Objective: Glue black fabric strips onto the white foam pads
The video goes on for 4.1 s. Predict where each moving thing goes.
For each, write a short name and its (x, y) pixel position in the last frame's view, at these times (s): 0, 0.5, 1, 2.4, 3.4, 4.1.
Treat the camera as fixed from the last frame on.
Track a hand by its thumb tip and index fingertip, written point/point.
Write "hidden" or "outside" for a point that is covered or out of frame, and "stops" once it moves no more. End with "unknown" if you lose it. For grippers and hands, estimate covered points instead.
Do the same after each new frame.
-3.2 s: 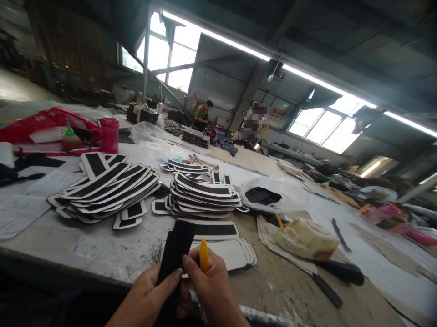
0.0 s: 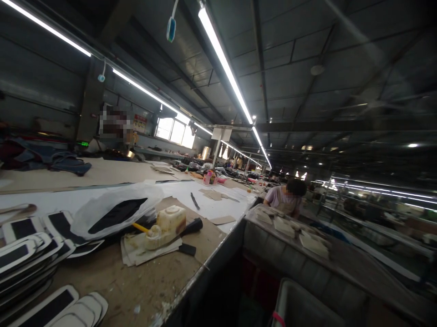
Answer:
white foam pad: (61, 322) (61, 322) (61, 322) (61, 322) outside outside

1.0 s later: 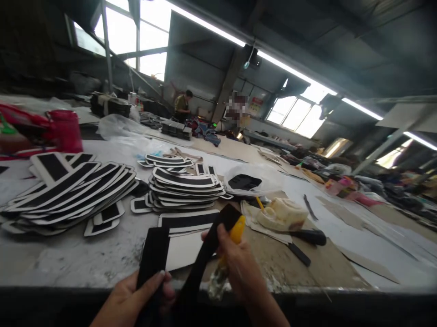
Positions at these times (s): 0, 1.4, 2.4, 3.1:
yellow-handled glue brush: (229, 253) (169, 240) (221, 230) (222, 232)
bunch of black fabric strips: (152, 268) (136, 245) (136, 246) (140, 246)
black fabric strip: (205, 256) (183, 252) (185, 251) (190, 249)
left hand: (160, 273)/(160, 279) (155, 247)/(147, 259) (155, 253)/(142, 274) (161, 247)/(148, 261)
right hand: (219, 226)/(214, 236) (166, 254)/(178, 252) (222, 232)/(223, 233) (220, 233)/(222, 234)

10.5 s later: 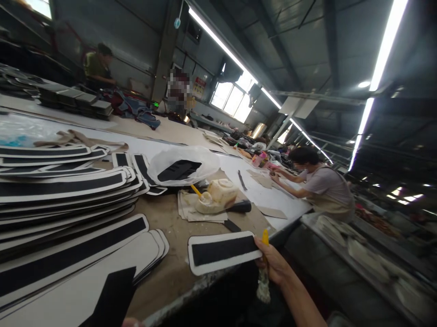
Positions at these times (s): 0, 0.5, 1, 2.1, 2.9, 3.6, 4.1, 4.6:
yellow-handled glue brush: (264, 265) (247, 253) (221, 235) (148, 239) (102, 269) outside outside (74, 285)
white foam pad: (225, 252) (221, 252) (214, 253) stops

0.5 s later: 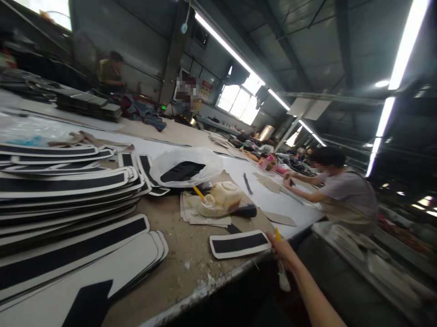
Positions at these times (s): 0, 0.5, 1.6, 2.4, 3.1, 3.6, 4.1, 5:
yellow-handled glue brush: (251, 262) (222, 241) (146, 240) (94, 270) outside outside (66, 285) outside

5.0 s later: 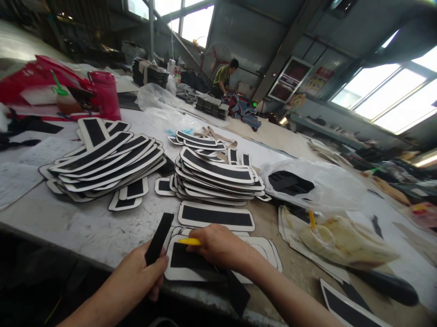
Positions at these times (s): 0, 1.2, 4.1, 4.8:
yellow-handled glue brush: (194, 242) (257, 249) (285, 258) (276, 170)
bunch of black fabric strips: (158, 243) (159, 238) hidden (158, 143)
white foam pad: (215, 260) (213, 263) (203, 233) (220, 168)
black fabric strip: (215, 269) (205, 257) (201, 230) (219, 168)
right hand: (190, 251)/(192, 250) (254, 254)/(257, 252) (270, 222)/(268, 240) (270, 167)/(270, 174)

